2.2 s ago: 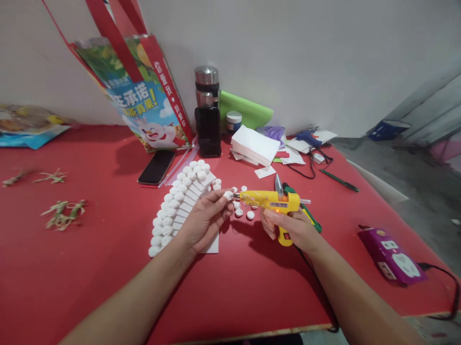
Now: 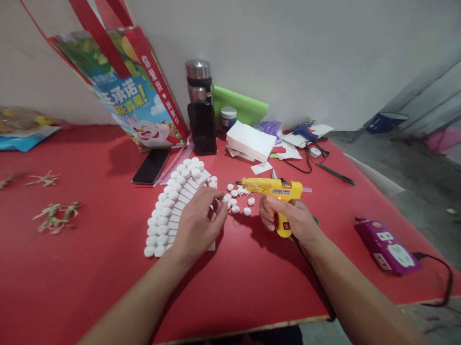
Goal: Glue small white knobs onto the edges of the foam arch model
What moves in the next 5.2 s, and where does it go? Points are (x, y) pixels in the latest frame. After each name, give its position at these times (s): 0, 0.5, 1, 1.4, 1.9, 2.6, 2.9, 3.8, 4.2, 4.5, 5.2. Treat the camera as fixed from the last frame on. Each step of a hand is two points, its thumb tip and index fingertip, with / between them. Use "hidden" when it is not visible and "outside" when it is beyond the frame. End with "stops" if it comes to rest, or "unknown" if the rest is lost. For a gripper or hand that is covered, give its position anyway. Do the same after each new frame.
yellow hot glue gun: (279, 190) (283, 183) (289, 181) (296, 182) (293, 183) (286, 184) (280, 184) (280, 185) (280, 184) (281, 184) (285, 181)
white foam arch model: (176, 205) (176, 205) (176, 205) (177, 194) (174, 193) (173, 195) (170, 195) stops
small white knob: (226, 199) hidden hidden hidden hidden hidden hidden hidden hidden hidden (208, 193)
left hand: (227, 204)/(226, 198) (216, 201)/(215, 202) (207, 198)/(207, 197) (208, 194)/(208, 197) (204, 194)/(204, 196) (195, 209)/(210, 197) (197, 212)/(212, 196) (197, 211)/(213, 196) (197, 207)/(205, 200) (198, 207)/(213, 195) (229, 211)/(240, 208)
right hand: (266, 197)/(274, 218) (272, 186)/(274, 209) (278, 185)/(280, 209) (285, 187)/(284, 209) (282, 188)/(282, 212) (274, 189)/(274, 211) (270, 190)/(270, 210) (267, 190)/(269, 210) (268, 190)/(269, 210) (269, 190)/(269, 209) (272, 186)/(271, 204)

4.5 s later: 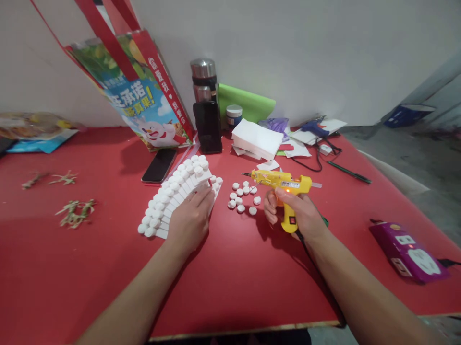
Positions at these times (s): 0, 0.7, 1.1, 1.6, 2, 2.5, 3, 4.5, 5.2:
yellow hot glue gun: (287, 183) (292, 180) (292, 182) (285, 183) (275, 198) (275, 197) (277, 196) (272, 202) (270, 202)
small white knob: (232, 204) (238, 200) (226, 199) (226, 206) (218, 198) (220, 199) (218, 204) (223, 199) (222, 200)
left hand: (204, 205)/(219, 193) (234, 209)/(246, 207) (225, 201)/(229, 205) (224, 210)/(226, 207) (217, 205)/(217, 196) (221, 202)/(220, 198) (222, 206)/(219, 205) (223, 202)/(225, 199) (223, 203)/(225, 199)
right hand: (275, 189)/(275, 209) (278, 185)/(277, 203) (277, 186)/(276, 205) (274, 188)/(273, 207) (265, 206)/(265, 228) (266, 205)/(266, 228) (267, 202)/(268, 226) (257, 212)/(271, 234) (254, 211)/(269, 231)

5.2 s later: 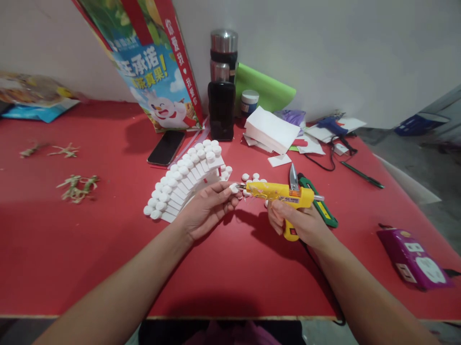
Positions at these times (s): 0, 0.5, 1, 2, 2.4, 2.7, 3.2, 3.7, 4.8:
yellow hot glue gun: (287, 195) (289, 195) (288, 195) (287, 195) (286, 197) (304, 187) (305, 189) (306, 189) (308, 186)
left hand: (236, 191)/(237, 187) (234, 190)/(234, 187) (234, 190)/(234, 187) (234, 190)/(235, 186) (235, 188)/(231, 185) (221, 191)/(223, 185) (218, 190)/(221, 187) (220, 190)/(223, 180) (217, 186)/(219, 188)
right hand: (271, 202)/(281, 224) (274, 202)/(265, 214) (273, 203)/(274, 225) (270, 200)/(279, 228) (271, 203)/(278, 229) (290, 193)/(286, 217) (290, 194)/(288, 219) (290, 194)/(289, 218) (293, 191)/(290, 215)

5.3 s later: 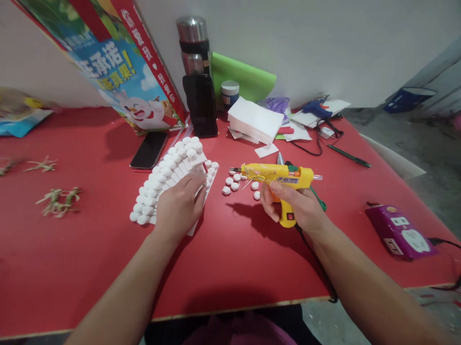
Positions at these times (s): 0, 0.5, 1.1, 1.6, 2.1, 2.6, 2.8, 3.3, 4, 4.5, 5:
yellow hot glue gun: (285, 175) (284, 176) (284, 175) (286, 176) (295, 169) (292, 171) (289, 171) (282, 183) (272, 188) stops
small white knob: (226, 191) (226, 191) (226, 191) (226, 191) (226, 191) (230, 196) (232, 198) (216, 186) stops
left hand: (204, 186)/(206, 182) (204, 185)/(209, 187) (202, 186)/(206, 179) (206, 187)/(208, 191) (222, 193)/(223, 186) (239, 210)/(247, 206) (234, 200)/(234, 196) (218, 187)/(219, 183) (217, 187)/(218, 182) (218, 187)/(218, 183) (220, 187)/(220, 187)
right hand: (268, 183)/(271, 207) (269, 182)/(271, 206) (268, 182)/(271, 207) (270, 181)/(271, 205) (280, 173)/(276, 194) (277, 173)/(273, 194) (277, 173)/(268, 189) (265, 192)/(263, 212) (254, 197)/(267, 224) stops

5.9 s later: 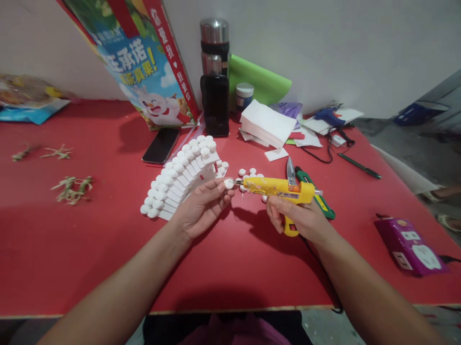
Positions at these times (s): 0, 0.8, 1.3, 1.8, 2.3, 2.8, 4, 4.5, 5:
yellow hot glue gun: (287, 190) (302, 178) stops
left hand: (228, 187)/(228, 181) (216, 190)/(219, 177) (210, 188)/(212, 187) (211, 191)/(205, 193) (215, 190)/(204, 192) (218, 191)/(206, 193) (209, 189)/(210, 193) (194, 195)/(200, 194) (190, 223)/(205, 226)
right hand: (267, 197)/(279, 224) (288, 183)/(281, 202) (289, 182)/(282, 203) (289, 183)/(282, 202) (287, 185)/(280, 205) (286, 185)/(280, 206) (284, 185)/(280, 206) (288, 182)/(282, 205) (285, 181)/(280, 201)

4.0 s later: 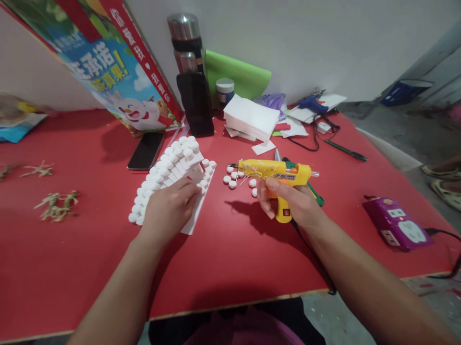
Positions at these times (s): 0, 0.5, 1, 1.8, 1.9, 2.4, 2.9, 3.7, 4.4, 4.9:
yellow hot glue gun: (281, 172) (282, 170) (281, 169) (291, 163) (294, 162) (289, 164) (268, 174) (276, 173) (271, 184) (267, 188)
white foam arch model: (168, 179) (168, 179) (173, 180) (177, 176) stops
small white knob: (233, 184) (233, 184) (233, 184) (225, 186) (224, 186) (220, 188) (203, 193) (213, 191) (211, 185) (210, 184)
left hand: (196, 191)/(199, 195) (180, 199)/(187, 197) (180, 227)/(195, 228) (227, 186)/(235, 189) (227, 184)/(233, 190) (221, 193)/(217, 191) (203, 195)/(199, 197) (213, 196)/(217, 193) (213, 189)/(215, 182) (212, 190)/(214, 182)
right hand: (264, 179)/(264, 200) (267, 176)/(266, 199) (264, 175)/(264, 196) (275, 166)/(270, 188) (279, 165)/(273, 186) (273, 169)/(269, 190) (253, 181)/(258, 204) (267, 181)/(257, 200) (253, 194)/(261, 218) (247, 197)/(260, 218)

